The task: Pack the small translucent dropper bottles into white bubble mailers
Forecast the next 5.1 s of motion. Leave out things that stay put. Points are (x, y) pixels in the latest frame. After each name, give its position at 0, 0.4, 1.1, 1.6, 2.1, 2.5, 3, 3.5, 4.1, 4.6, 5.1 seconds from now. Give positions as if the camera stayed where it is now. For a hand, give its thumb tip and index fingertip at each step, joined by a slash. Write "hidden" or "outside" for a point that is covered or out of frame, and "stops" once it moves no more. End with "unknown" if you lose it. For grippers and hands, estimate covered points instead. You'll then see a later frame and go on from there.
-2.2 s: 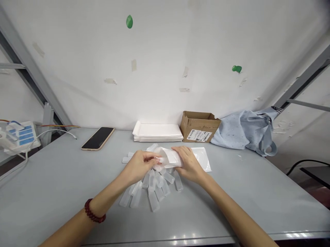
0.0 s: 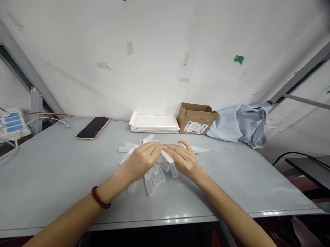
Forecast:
white bubble mailer: (178, 150) (187, 150) (199, 143) (209, 146) stops
white bubble mailer: (154, 121) (154, 121) (154, 121) (154, 121) (152, 121) (155, 122) (170, 139) (172, 147) (180, 140) stops
left hand: (157, 151)/(164, 150) (160, 150)/(165, 151) (158, 147)/(162, 139) (154, 145)/(159, 136) (152, 144)/(157, 136) (141, 126)/(144, 135) (151, 140)/(153, 134) (160, 151)/(156, 152) (147, 143)/(143, 147) (144, 159)/(131, 159) (141, 163)/(132, 161)
right hand: (173, 153)/(161, 150) (179, 147)/(169, 149) (185, 135)/(182, 135) (169, 125)/(168, 124) (161, 127)/(158, 126) (172, 131)/(165, 125) (173, 147)/(169, 130) (172, 152)/(169, 133) (182, 142)/(175, 132) stops

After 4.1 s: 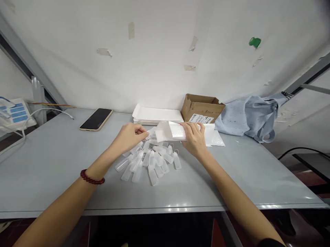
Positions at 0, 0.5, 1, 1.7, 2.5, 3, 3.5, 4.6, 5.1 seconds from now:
small translucent dropper bottle: (137, 174) (137, 174) (137, 174) (138, 173) (146, 140) (158, 135) hidden hidden hidden
small translucent dropper bottle: hidden hidden hidden hidden hidden hidden (133, 146) (154, 131) (162, 136)
left hand: (150, 135)/(147, 139) (147, 151)/(135, 151) (144, 154)/(136, 152) (138, 164)/(131, 158) (146, 145)/(140, 145) (158, 136)/(161, 126) (138, 144)/(132, 146) (155, 135)/(151, 132) (161, 138)/(165, 134)
right hand: (186, 135)/(180, 124) (186, 135)/(182, 123) (185, 136)/(180, 125) (184, 136)/(179, 125) (183, 136)/(179, 125) (180, 137)/(176, 127) (181, 137)/(177, 126) (180, 138)/(175, 127) (177, 140)/(172, 128)

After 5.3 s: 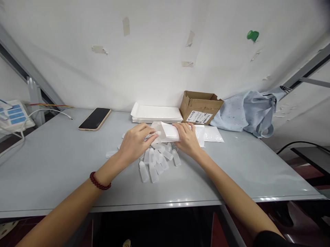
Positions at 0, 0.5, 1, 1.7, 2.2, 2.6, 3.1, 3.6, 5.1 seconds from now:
white bubble mailer: (178, 132) (177, 133) (185, 128) (183, 128) (182, 132) (178, 133) (177, 134) (176, 138) (174, 138)
small translucent dropper bottle: hidden hidden hidden (156, 149) (159, 129) (160, 135) hidden hidden hidden
left hand: (156, 134)/(157, 134) (157, 138)/(161, 143) (156, 140)/(162, 142) (156, 150)/(163, 146) (157, 134)/(162, 125) (158, 136)/(162, 132) (156, 135)/(162, 136) (160, 146)/(160, 158) (170, 145)/(172, 154)
right hand: (177, 137)/(172, 126) (178, 138)/(170, 127) (184, 132)/(180, 121) (182, 132)/(179, 121) (180, 134)/(175, 123) (177, 137)/(170, 127) (177, 139)/(172, 125) (173, 146)/(166, 132) (178, 132)/(178, 121)

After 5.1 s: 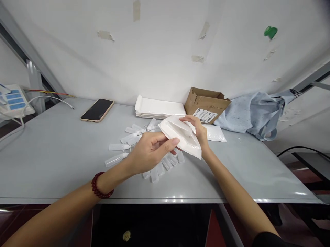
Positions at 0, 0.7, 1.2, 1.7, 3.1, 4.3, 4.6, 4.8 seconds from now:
white bubble mailer: (180, 135) (190, 133) (181, 132) (184, 130) (189, 127) (181, 135) (178, 131) (180, 131)
left hand: (178, 141)/(179, 151) (179, 145)/(182, 139) (172, 144)/(181, 141) (172, 146)/(183, 139) (169, 140)/(173, 133) (173, 142)/(176, 134) (174, 137)/(171, 141) (171, 134)/(169, 131)
right hand: (183, 129)/(184, 118) (181, 131)/(186, 118) (179, 134)/(180, 125) (189, 127)/(190, 126) (195, 121)/(192, 119) (180, 142)/(173, 136) (180, 143)/(179, 142) (179, 140)/(178, 141)

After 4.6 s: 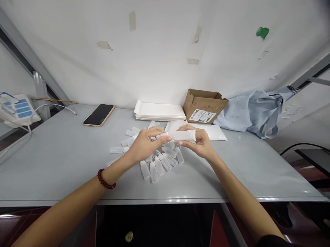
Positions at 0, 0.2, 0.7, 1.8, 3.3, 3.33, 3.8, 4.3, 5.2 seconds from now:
white bubble mailer: hidden hidden hidden (206, 126) (204, 124) (205, 124) (216, 124) (215, 127) (217, 125)
left hand: (172, 138)/(170, 142) (169, 135)/(168, 132) (163, 139)/(172, 136) (169, 135)/(173, 132) (172, 127)/(174, 128) (174, 125)/(176, 127) (195, 122)/(194, 120) (189, 131)/(187, 127) (167, 115)/(166, 115)
right hand: (178, 143)/(178, 142) (177, 140)/(176, 142) (181, 138)/(175, 136) (200, 126)/(186, 119) (203, 127)/(193, 119) (203, 127)/(193, 118) (199, 129)/(193, 117) (191, 139)/(193, 121) (190, 137)/(194, 118)

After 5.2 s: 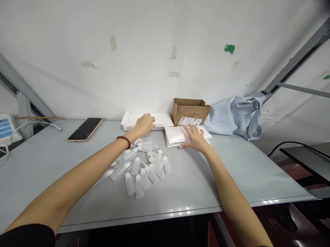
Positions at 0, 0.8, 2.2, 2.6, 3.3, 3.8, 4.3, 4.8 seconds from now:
white bubble mailer: (147, 119) (154, 126) (170, 140) (191, 142) (187, 141) (186, 141) (179, 146) (175, 149)
small translucent dropper bottle: hidden hidden hidden (157, 158) (149, 147) hidden hidden hidden
small translucent dropper bottle: hidden hidden hidden hidden hidden (133, 152) (146, 141) hidden
left hand: (155, 124)/(155, 124) (161, 138)/(160, 135) (148, 141)/(146, 145) (151, 159)/(159, 154) (149, 149)/(150, 148) (132, 155)/(134, 153) (148, 145)/(149, 137) (154, 148)/(159, 143)
right hand: (178, 144)/(181, 126) (173, 136)/(167, 127) (170, 143)/(164, 132) (184, 143)/(178, 133) (180, 146)/(173, 135) (180, 146)/(173, 135) (172, 150)/(165, 139) (168, 153)/(162, 141)

